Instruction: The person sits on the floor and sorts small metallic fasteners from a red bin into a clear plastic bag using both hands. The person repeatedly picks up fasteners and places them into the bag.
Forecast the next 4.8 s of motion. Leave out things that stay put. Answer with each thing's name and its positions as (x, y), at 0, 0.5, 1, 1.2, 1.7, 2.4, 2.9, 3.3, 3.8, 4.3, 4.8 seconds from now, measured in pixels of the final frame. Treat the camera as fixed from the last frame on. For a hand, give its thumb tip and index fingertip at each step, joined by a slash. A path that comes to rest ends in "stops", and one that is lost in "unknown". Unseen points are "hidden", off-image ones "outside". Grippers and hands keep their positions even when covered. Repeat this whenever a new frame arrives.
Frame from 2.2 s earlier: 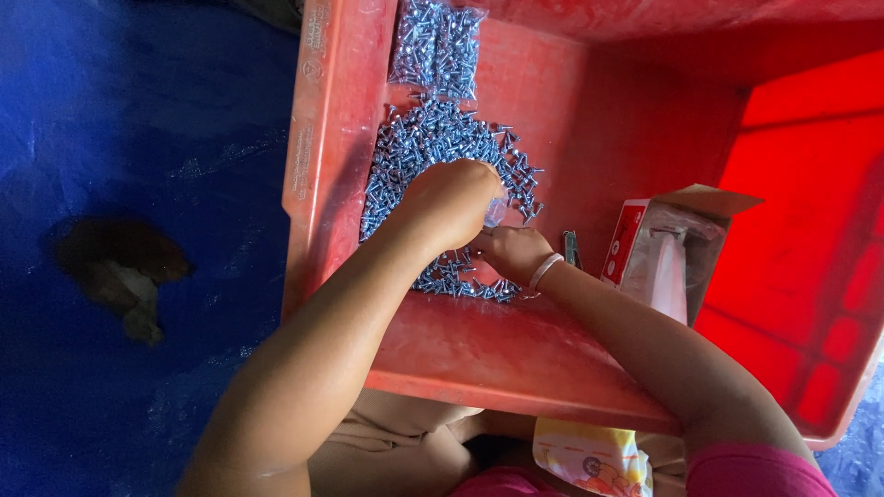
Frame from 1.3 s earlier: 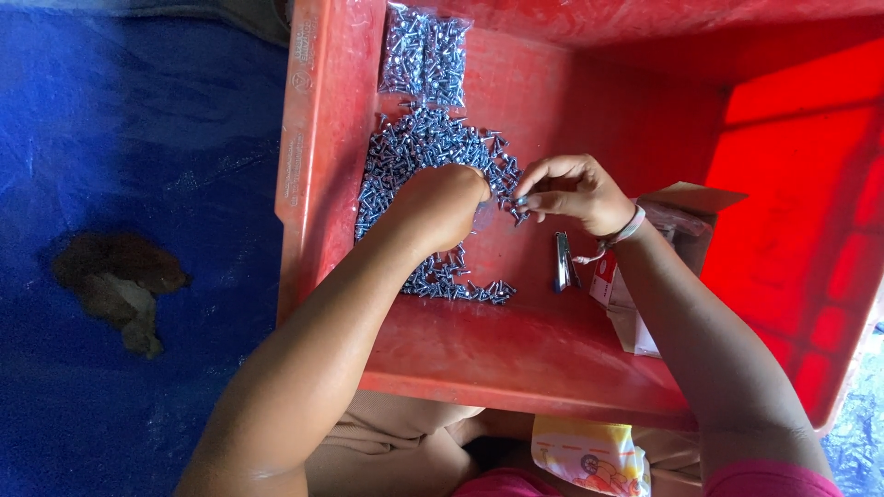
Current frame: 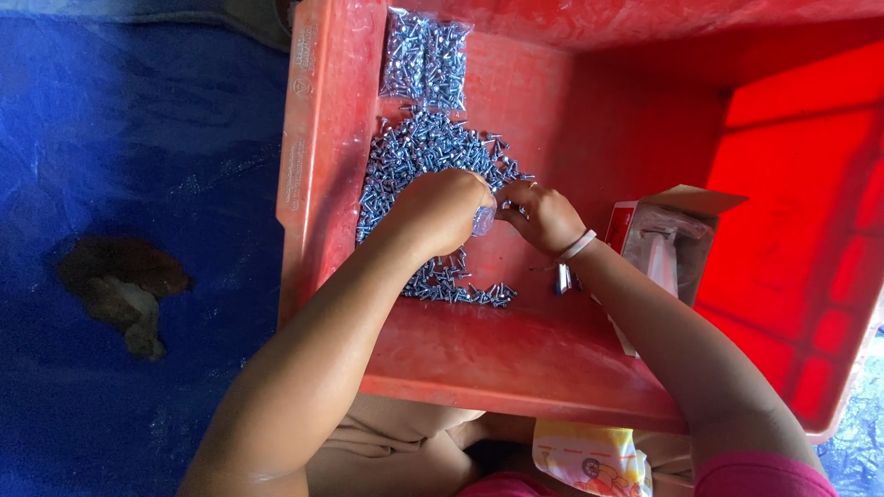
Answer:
small metal screws: hidden (520, 186) (489, 211) hidden hidden hidden hidden hidden hidden hidden hidden
small metal screws: hidden hidden hidden hidden hidden (509, 198) (483, 214) hidden hidden hidden hidden
left hand: (454, 213)/(487, 200) (460, 210)/(482, 207) (459, 213)/(477, 209) (461, 207)/(479, 205) (464, 212)/(487, 205) (461, 212)/(481, 210) (462, 218)/(479, 218) (452, 210)/(481, 207) (455, 213)/(485, 204) (450, 210)/(483, 208) (455, 215)/(474, 216)
right hand: (494, 213)/(492, 201) (513, 188)/(526, 173) (488, 214)/(487, 216) (507, 184)/(510, 181) (518, 227)/(521, 219) (508, 205)/(528, 175) (485, 220)/(485, 220) (523, 182)/(519, 178) (523, 223)/(526, 218) (513, 221)/(504, 201) (501, 239)/(495, 217)

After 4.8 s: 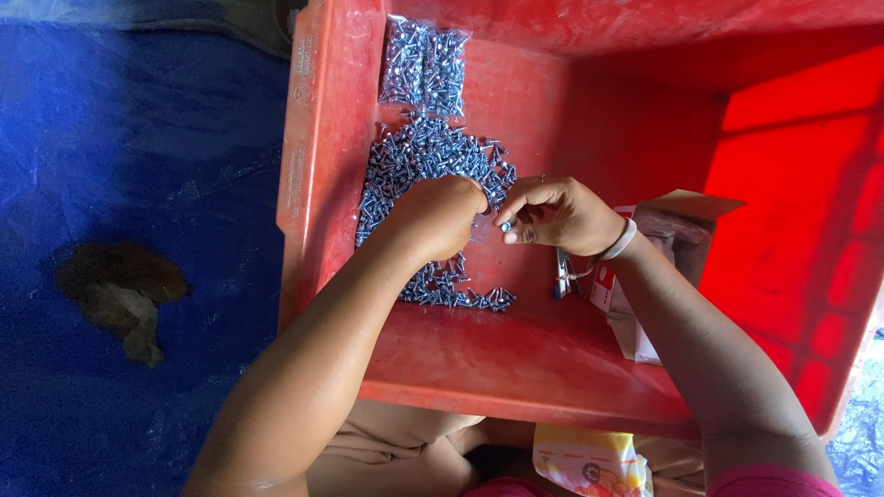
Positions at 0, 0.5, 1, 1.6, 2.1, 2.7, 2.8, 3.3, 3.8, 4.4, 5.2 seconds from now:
small metal screws: (506, 226) (477, 230) hidden hidden hidden hidden hidden hidden hidden hidden hidden
small metal screws: hidden hidden hidden hidden hidden hidden hidden hidden (510, 202) (507, 230) (482, 217)
left hand: (453, 219)/(472, 221) (459, 226)/(470, 227) (452, 217)/(470, 215) (450, 217)/(476, 201) (451, 220)/(473, 215) (452, 224)/(468, 219) (455, 223)/(465, 214) (453, 219)/(477, 207) (445, 216)/(479, 206) (455, 219)/(477, 218) (458, 222)/(474, 212)
right hand: (499, 243)/(492, 221) (478, 241)/(477, 222) (482, 228)/(484, 219) (482, 216)/(491, 204) (493, 207)/(513, 187) (491, 213)/(474, 224) (516, 206)/(491, 206) (472, 248)/(481, 246) (499, 213)/(496, 199) (508, 221)/(504, 211) (504, 216)/(495, 211)

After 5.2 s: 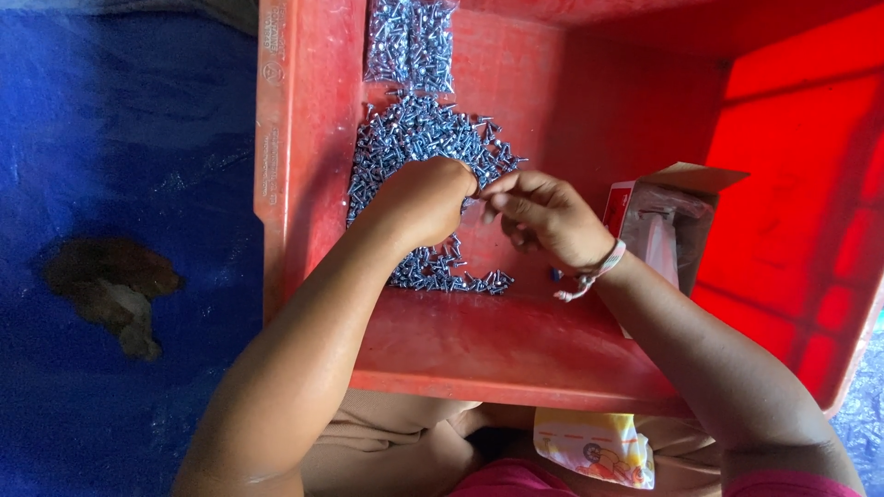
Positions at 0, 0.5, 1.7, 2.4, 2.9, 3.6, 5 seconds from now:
left hand: (446, 208)/(463, 196) (440, 207)/(472, 196) (452, 212)/(478, 207) (445, 212)/(471, 211) (445, 208)/(471, 207) (445, 208)/(465, 207) (447, 209)/(482, 198)
right hand: (494, 199)/(485, 194) (445, 234)/(471, 236) (493, 244)/(510, 221) (477, 236)/(490, 234) (460, 274)/(455, 257) (492, 210)/(523, 195) (484, 221)/(488, 221)

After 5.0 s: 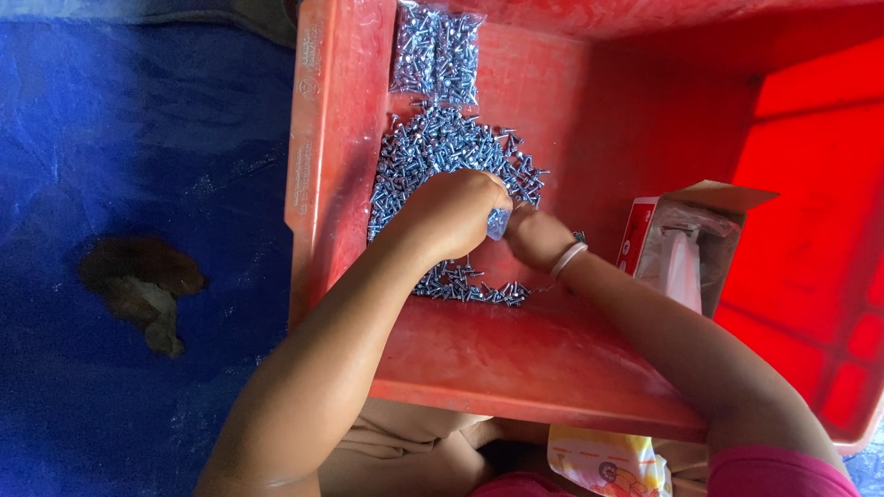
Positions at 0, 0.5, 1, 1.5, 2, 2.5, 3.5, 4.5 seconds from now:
small clear plastic bag of screws: (497, 222) (497, 219) (494, 221) (492, 215) (494, 220) (502, 211) (502, 231) (521, 239)
small metal screws: hidden (529, 199) (497, 210) hidden hidden hidden hidden hidden
left hand: (475, 212)/(509, 202) (470, 210)/(498, 205) (466, 217)/(487, 202) (479, 213)/(489, 194) (480, 216)/(495, 200) (478, 208)/(494, 210) (474, 219)/(508, 217) (512, 234)/(520, 230)
right hand: (506, 225)/(509, 225) (532, 187)/(526, 174) (489, 219)/(501, 207) (501, 214)/(503, 202) (489, 224)/(499, 212) (531, 235)/(541, 220) (535, 288)/(521, 276) (552, 269)/(550, 260)

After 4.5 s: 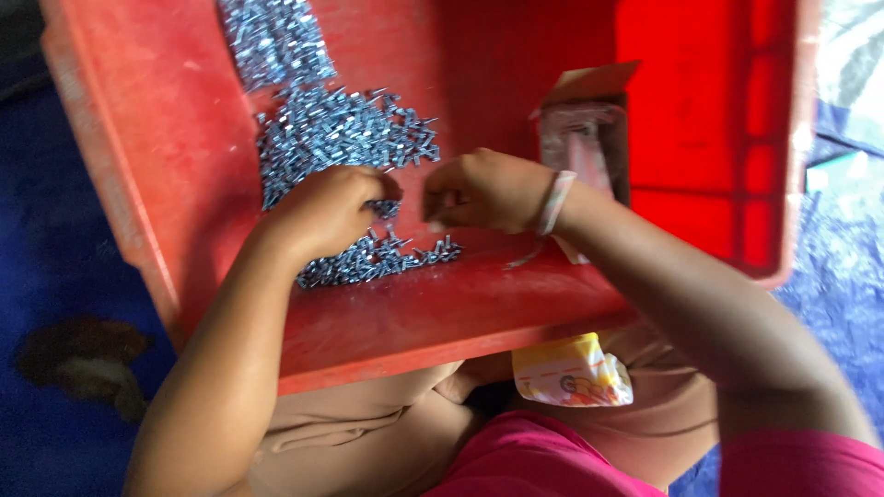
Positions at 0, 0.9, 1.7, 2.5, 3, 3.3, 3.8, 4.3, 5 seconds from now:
small metal screws: hidden hidden hidden hidden hidden hidden hidden (438, 253) (401, 236)
left hand: (369, 209)/(386, 201) (375, 209)/(398, 199) (366, 203)/(406, 190) (362, 216)/(408, 199) (353, 218)/(384, 200) (360, 220)/(389, 203) (361, 219)/(391, 202) (364, 226)/(390, 205) (374, 232)/(397, 210)
right hand: (430, 228)/(427, 218) (398, 205)/(400, 196) (463, 244)/(462, 241) (412, 227)/(413, 224) (443, 236)/(440, 233) (451, 246)/(437, 246) (438, 259)/(419, 261) (446, 267)/(435, 265) (397, 244)/(393, 228)

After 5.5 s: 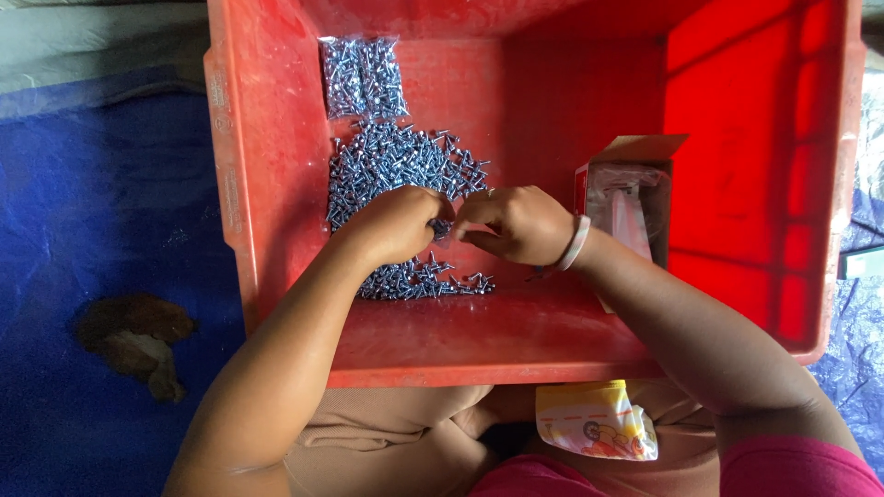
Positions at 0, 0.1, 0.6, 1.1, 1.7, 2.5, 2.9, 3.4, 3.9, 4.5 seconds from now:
small clear plastic bag of screws: (441, 229) (443, 225) (443, 233) (443, 232) (442, 231) (442, 229) (445, 226) (443, 226) (448, 234) (459, 226)
left hand: (429, 232)/(447, 226) (423, 229)/(444, 224) (427, 225)/(450, 215) (426, 225)/(451, 214) (426, 225)/(451, 216) (425, 223)/(449, 215) (443, 229)/(465, 224) (428, 221)/(454, 214) (431, 225)/(459, 218) (443, 218)/(468, 217)
right hand: (460, 237)/(456, 232) (476, 251)/(472, 246) (497, 284)/(481, 279) (483, 277)/(477, 278) (487, 281)/(477, 281) (502, 256)/(493, 256) (461, 239)/(452, 235) (500, 276)/(498, 273) (494, 291)/(493, 278) (504, 270)/(500, 273)

